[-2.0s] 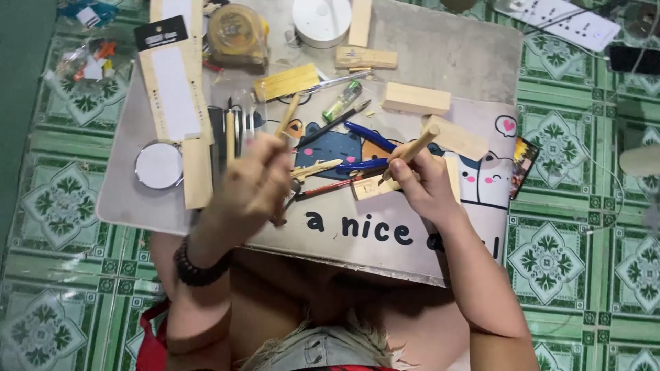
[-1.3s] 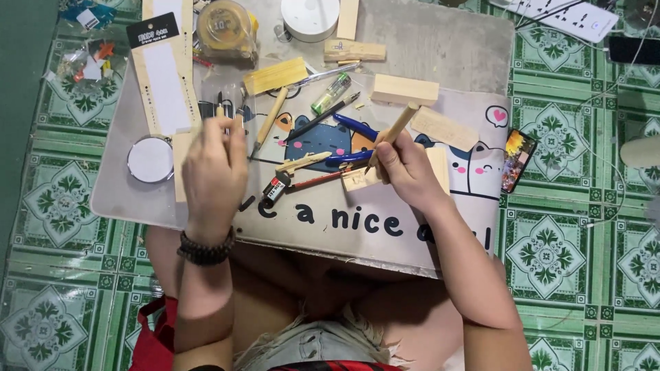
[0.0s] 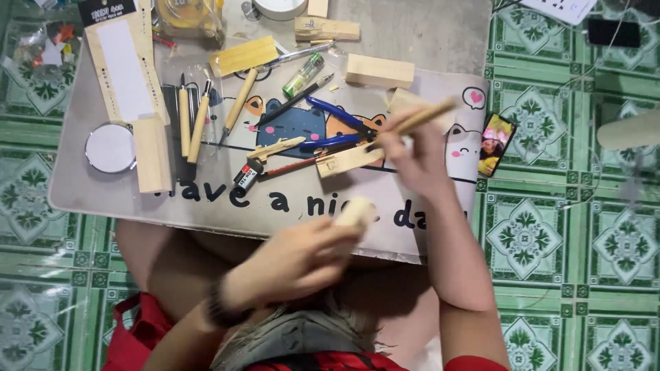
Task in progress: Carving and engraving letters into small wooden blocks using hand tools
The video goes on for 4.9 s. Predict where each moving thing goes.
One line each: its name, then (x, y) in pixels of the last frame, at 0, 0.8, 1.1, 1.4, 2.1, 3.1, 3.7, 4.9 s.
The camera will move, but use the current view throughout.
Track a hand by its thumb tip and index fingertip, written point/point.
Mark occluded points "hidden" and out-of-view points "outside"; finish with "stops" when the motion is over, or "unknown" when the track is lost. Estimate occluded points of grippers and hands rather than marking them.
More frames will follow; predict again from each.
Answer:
wooden-handled carving gouge: (412, 122) (352, 140) (349, 141) (350, 144) hidden hidden hidden hidden
plain pale wooden block: (351, 223) (226, 210) (218, 200) (207, 189) (338, 129) (356, 133) (364, 125) (344, 122)
left hand: (337, 264)/(363, 231) (211, 233)/(223, 187) (201, 218)/(215, 176) (187, 208)/(200, 168) (322, 173)/(341, 128) (335, 169)/(362, 137) (339, 180)/(358, 134) (330, 159)/(360, 108)
right hand: (385, 134)/(380, 131) (335, 153)/(338, 148) (332, 150)/(339, 156) (330, 153)/(342, 161) (344, 166)/(330, 154) (357, 174)/(349, 163) (358, 177)/(345, 142) (351, 172)/(330, 152)

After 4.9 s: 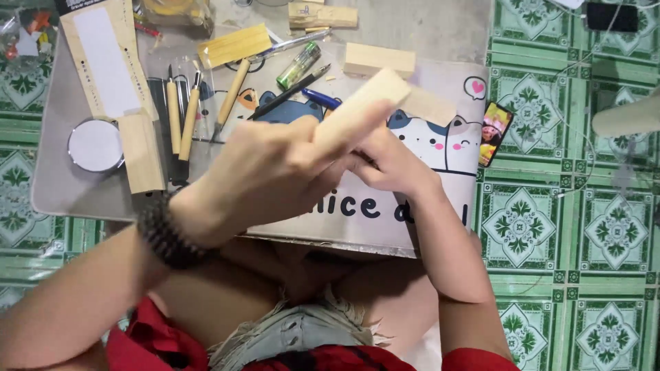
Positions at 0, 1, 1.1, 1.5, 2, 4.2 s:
wooden-handled carving gouge: hidden (351, 116) (360, 115) (359, 141) (357, 147) hidden
plain pale wooden block: (359, 113) (281, 134) (278, 137) (297, 140) (291, 140) (353, 121)
left hand: (342, 153)/(377, 99) (280, 172)/(271, 132) (285, 173)/(260, 125) (299, 165)/(257, 112) (292, 163)/(265, 119) (341, 155)/(369, 112)
right hand: (355, 164)/(333, 143) (336, 139)/(334, 134) (339, 133)/(340, 140) (338, 149)/(341, 156) (332, 155)/(340, 161) (350, 154)/(335, 140)

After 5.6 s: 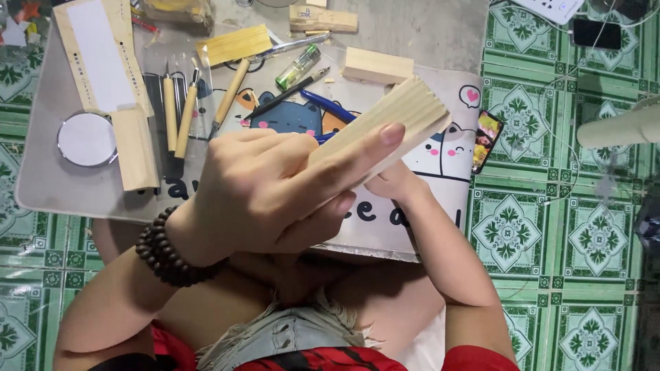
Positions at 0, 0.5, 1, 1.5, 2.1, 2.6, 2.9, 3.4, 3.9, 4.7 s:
plain pale wooden block: (377, 132) (364, 135) (370, 141) (398, 147) (402, 147) (408, 154) (370, 131) (419, 135) (376, 135) (408, 132)
left hand: (353, 185)/(381, 134) (345, 185)/(369, 140) (343, 190)/(376, 153) (366, 197)/(394, 163) (374, 192)/(412, 156) (365, 193)/(395, 158) (358, 170)/(395, 126) (364, 176)/(399, 136) (368, 189)/(401, 140) (363, 178)/(388, 147)
right hand: (355, 168)/(338, 147) (352, 165)/(342, 152) (346, 166)/(342, 162) (388, 138)/(377, 138) (391, 138)/(379, 139) (407, 139)/(389, 136) (411, 150)/(393, 145) (419, 135)/(394, 128) (432, 140)/(401, 128) (376, 133)/(358, 130)

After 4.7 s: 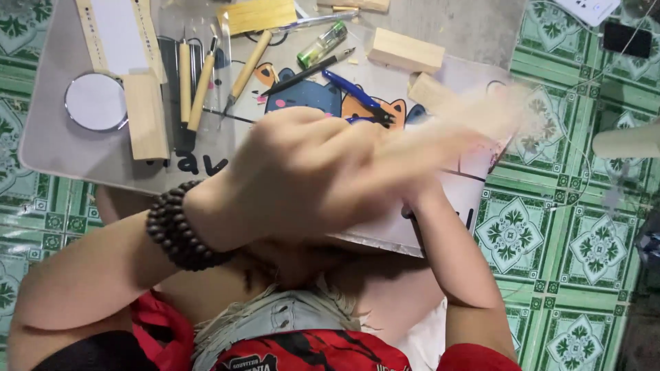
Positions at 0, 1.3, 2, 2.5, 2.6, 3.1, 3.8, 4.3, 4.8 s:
plain pale wooden block: (454, 129) (392, 134) (431, 112) (461, 90) (412, 120) (495, 123) (316, 140) (305, 149) (337, 162)
left hand: (398, 174)/(430, 144) (366, 182)/(407, 149) (388, 146)/(423, 117) (404, 154)/(438, 100) (391, 170)/(430, 118) (396, 155)/(455, 112) (303, 170)/(313, 122) (289, 183)/(296, 133) (316, 203)/(331, 152)
right hand: (395, 127)/(375, 122) (380, 149)/(373, 141) (419, 134)/(399, 124) (396, 154)/(388, 143) (392, 153)/(385, 142) (369, 153)/(364, 143) (350, 151)/(352, 147) (349, 154)/(352, 150) (348, 154)/(338, 126)

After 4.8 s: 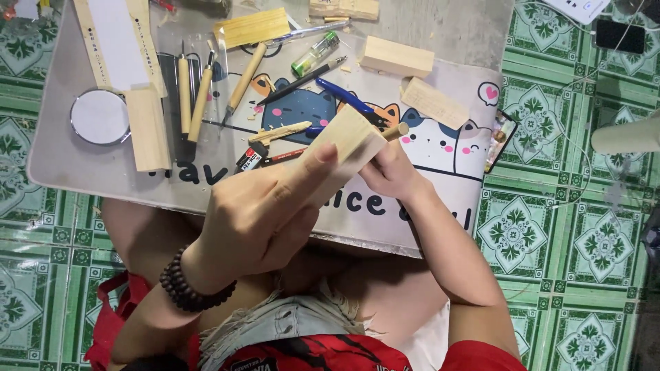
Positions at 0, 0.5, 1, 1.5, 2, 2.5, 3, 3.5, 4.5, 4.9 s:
wooden-handled carving gouge: (392, 134) hidden hidden hidden hidden hidden (376, 141) (382, 160) (292, 179) (299, 174)
plain pale wooden block: (332, 160) (382, 157) (404, 133) (459, 137) (395, 135) (371, 109) (288, 123) (272, 112) stops
left hand: (313, 200)/(326, 150) (354, 195)/(385, 156) (361, 174)/(395, 148) (388, 167)/(431, 123) (366, 166)/(413, 135) (345, 162)/(379, 130) (280, 157)/(282, 107) (275, 141)/(262, 95) (311, 170)/(315, 168) (320, 164)/(322, 165)
right hand: (349, 152)/(338, 125) (346, 176)/(344, 156) (351, 167)/(344, 148) (358, 164)/(350, 145) (354, 163)/(343, 154) (359, 170)/(349, 161) (347, 155)/(348, 150) (346, 161)/(352, 153) (338, 178)/(332, 156) (339, 179)/(332, 156)

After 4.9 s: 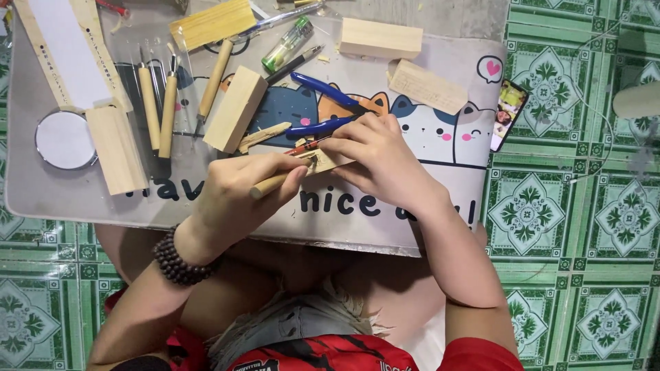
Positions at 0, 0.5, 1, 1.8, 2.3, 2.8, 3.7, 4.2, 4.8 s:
wooden-handled carving gouge: (278, 179) (331, 182) (291, 183) (258, 158) (304, 110) hidden hidden (318, 109) (318, 109)
wooden block with carved letters: (328, 159) (332, 160) (337, 161) (333, 162) (350, 324) (383, 363) (383, 94) (376, 106) (376, 112)
black pen: (289, 67) (289, 67) (289, 67) (289, 67) (289, 67) (308, 80) (340, 82) (349, 103) (349, 108)
left hand: (301, 166)/(304, 166) (340, 172)/(333, 161) (319, 165)/(306, 184) (287, 149)/(302, 146) (288, 125)/(282, 120) (322, 142)/(333, 88) (337, 102)/(346, 71) (353, 126)/(359, 108) (346, 133)/(358, 108)
right hand: (332, 170)/(322, 147) (342, 167)/(333, 153) (335, 171)/(329, 150) (336, 171)/(329, 148) (368, 327)/(357, 333) outside (368, 111)/(396, 57) (355, 129)/(394, 66) (358, 139)/(398, 66)

